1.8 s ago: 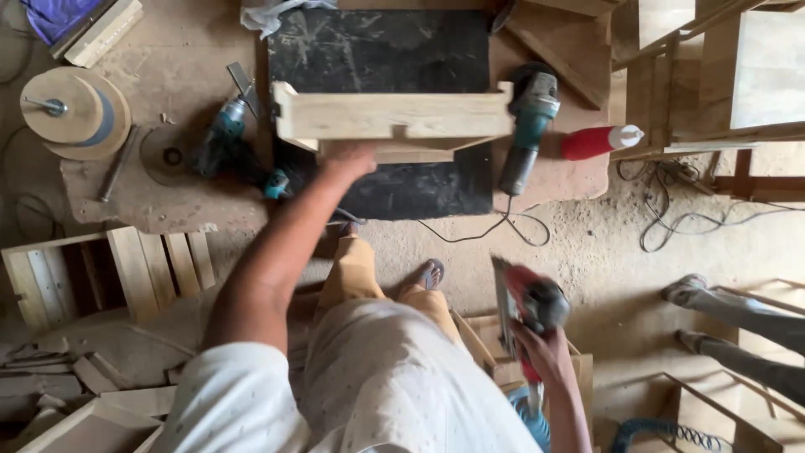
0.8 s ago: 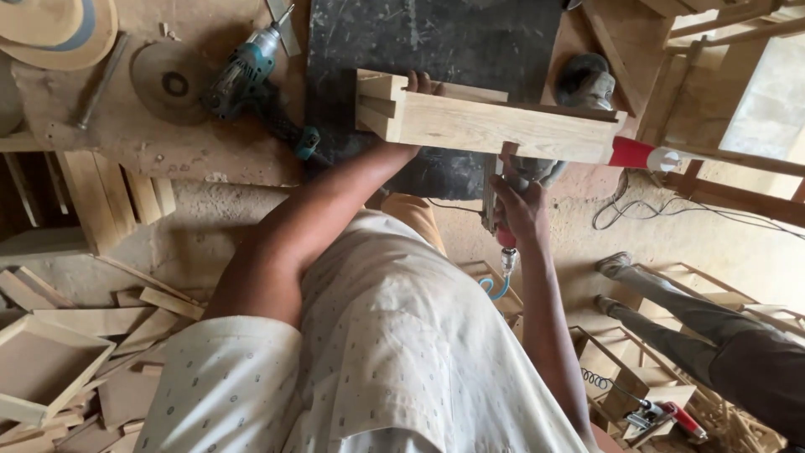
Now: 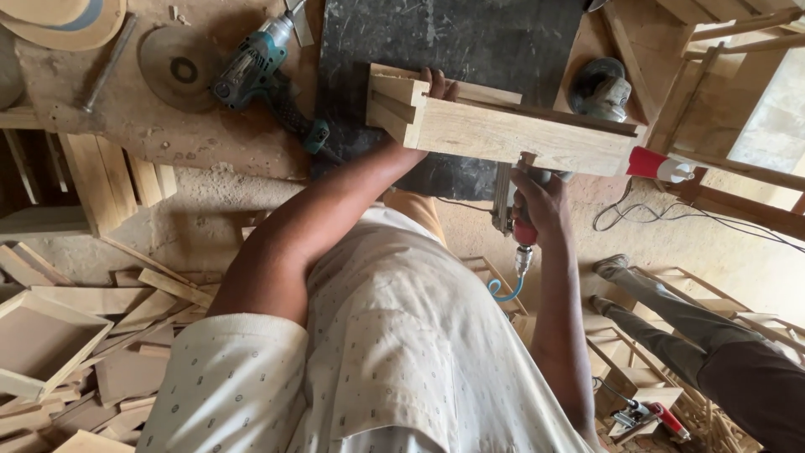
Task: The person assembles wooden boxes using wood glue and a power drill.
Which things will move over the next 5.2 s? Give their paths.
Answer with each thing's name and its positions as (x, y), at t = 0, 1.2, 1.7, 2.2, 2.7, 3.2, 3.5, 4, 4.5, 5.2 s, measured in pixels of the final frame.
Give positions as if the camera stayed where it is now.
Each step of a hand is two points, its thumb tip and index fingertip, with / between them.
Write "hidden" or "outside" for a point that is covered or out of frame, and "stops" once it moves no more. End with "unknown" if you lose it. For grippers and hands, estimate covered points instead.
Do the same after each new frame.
red pneumatic nail gun: (525, 195) (510, 188) (488, 192) (442, 178) (431, 170) (435, 159) (437, 161) (484, 213) (523, 295) (515, 337)
notched wooden box frame: (501, 126) (503, 113) (510, 114) (511, 113) (511, 114) (512, 117) (511, 117) (499, 121) (409, 93) (409, 93)
left hand: (447, 113)/(451, 84) (444, 89)/(450, 90) (408, 163)/(423, 136) (374, 124)/(367, 77) (375, 109)/(371, 90) (377, 108)/(373, 88) (377, 108)/(372, 88) (384, 115)/(381, 101) (367, 159)/(349, 126) (429, 208)/(431, 185)
right hand: (513, 173)/(514, 182) (492, 189)/(493, 192) (472, 190)/(475, 193) (428, 163)/(430, 168) (413, 149)/(417, 154) (419, 146)/(424, 158) (418, 143)/(424, 156) (456, 229)/(461, 236) (495, 298)/(516, 289) (488, 333)/(500, 328)

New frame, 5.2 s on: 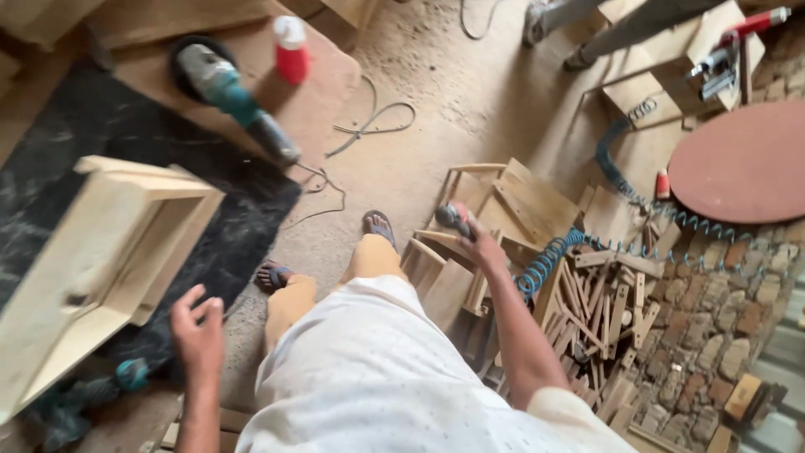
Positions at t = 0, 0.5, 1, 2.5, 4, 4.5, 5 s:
red pneumatic nail gun: (459, 224) (493, 185) (500, 207) (500, 207) (500, 207) (500, 207) hidden
notched wooden box frame: (101, 271) (101, 271) (101, 271) (121, 229) (58, 290) (67, 293) (89, 250)
left hand: (217, 302)/(199, 289) (244, 324)/(230, 309) (288, 313)/(275, 306) (108, 266)/(80, 254) (82, 277)/(46, 258) (112, 261)/(72, 247) (123, 349)/(99, 346)
right hand: (455, 239)/(466, 217) (471, 196)/(471, 175) (473, 200)/(476, 192) (177, 232)/(181, 212) (250, 185)/(253, 178) (240, 186)/(252, 172) (250, 145)/(246, 139)

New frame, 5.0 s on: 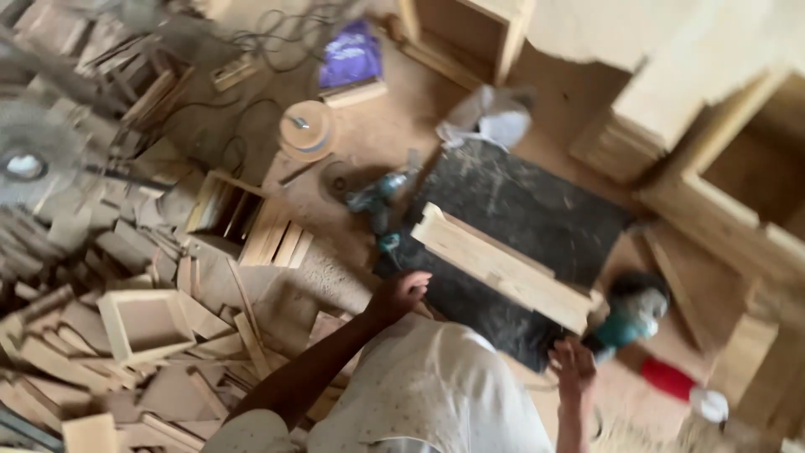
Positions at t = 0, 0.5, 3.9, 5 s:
left hand: (424, 288)/(425, 272) (378, 216)/(362, 216) (491, 128)/(494, 128) (376, 191)/(382, 194)
right hand: (562, 348)/(565, 341) (420, 317)/(417, 303) unknown

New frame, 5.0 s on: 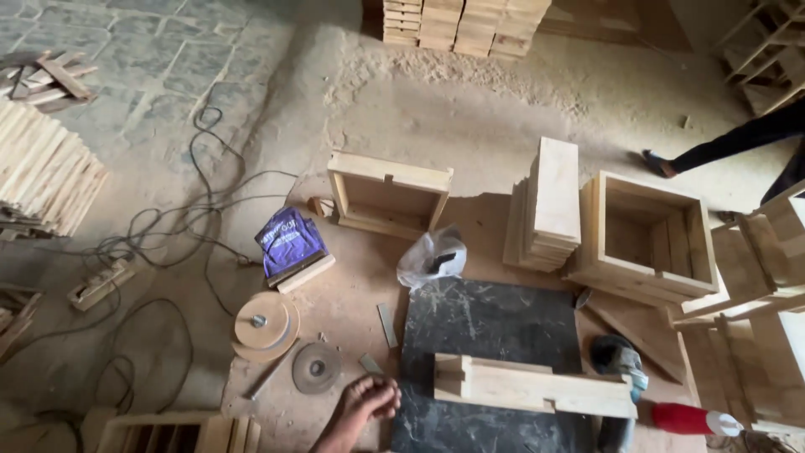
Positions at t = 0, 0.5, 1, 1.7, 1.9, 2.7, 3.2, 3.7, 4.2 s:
teal power drill: hidden outside outside outside outside (577, 428) (572, 430) stops
notched wooden box frame: (531, 388) (531, 388) (531, 388) (531, 388) (531, 388) (531, 388) (531, 388) (519, 396) (521, 407)
left hand: (386, 381)/(389, 381) outside outside outside (534, 440)/(547, 437) (494, 387)/(517, 375) (493, 385)/(520, 376) (484, 383)/(509, 374) (514, 408)/(508, 379)

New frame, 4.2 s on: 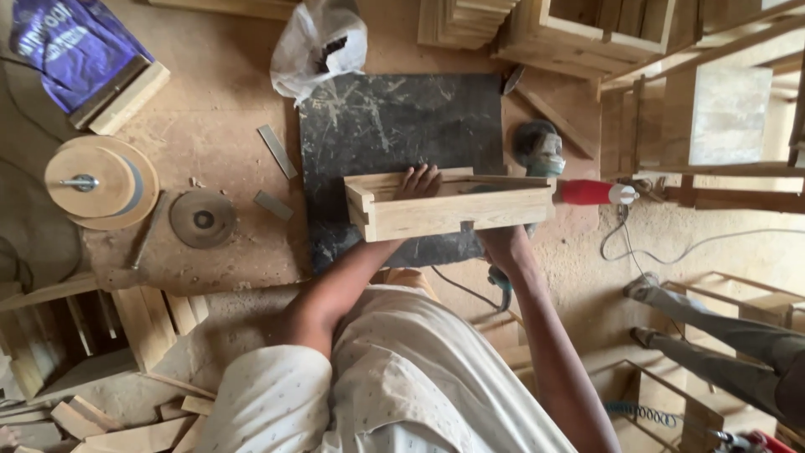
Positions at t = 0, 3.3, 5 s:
teal power drill: (497, 226) hidden (481, 282)
notched wooden box frame: (449, 205) (441, 172) (441, 172)
left hand: (443, 204)/(438, 175) (280, 22)/(284, 28) (363, 252)/(369, 246)

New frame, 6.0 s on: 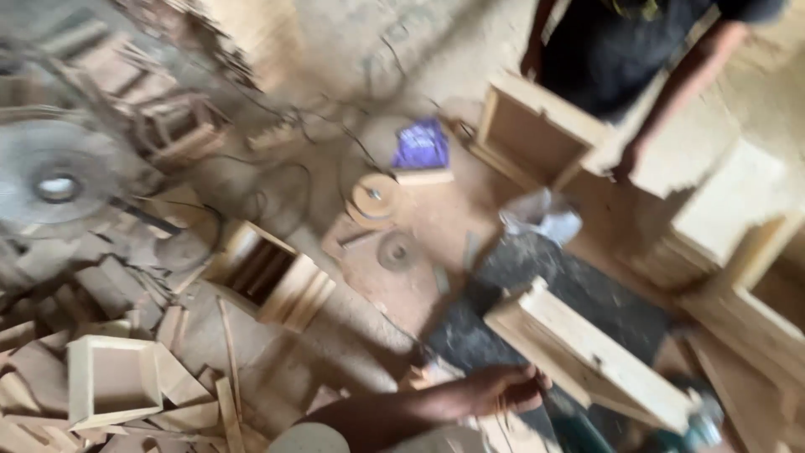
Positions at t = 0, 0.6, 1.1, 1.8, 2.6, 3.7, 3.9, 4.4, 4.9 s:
teal power drill: (589, 432) (540, 386) (535, 369) (542, 379) (545, 390) (549, 393) (555, 452) outside outside
notched wooden box frame: (591, 359) (591, 359) (591, 359) (591, 359) (587, 382) (576, 372) (572, 375) (548, 392) (548, 392)
left hand: (528, 361)/(537, 373) (514, 346)/(521, 347) (504, 342)/(510, 343) (499, 341)/(509, 343) (489, 340)/(489, 328) (494, 327)/(493, 311) (490, 326)/(492, 310) (478, 313)/(479, 303) (520, 234)/(522, 234)
right hand: (519, 445)/(523, 427) (522, 400)/(539, 383) (518, 373)/(531, 368) (522, 352)/(526, 362) (522, 354)/(528, 368) (527, 400)/(531, 408) outside unknown

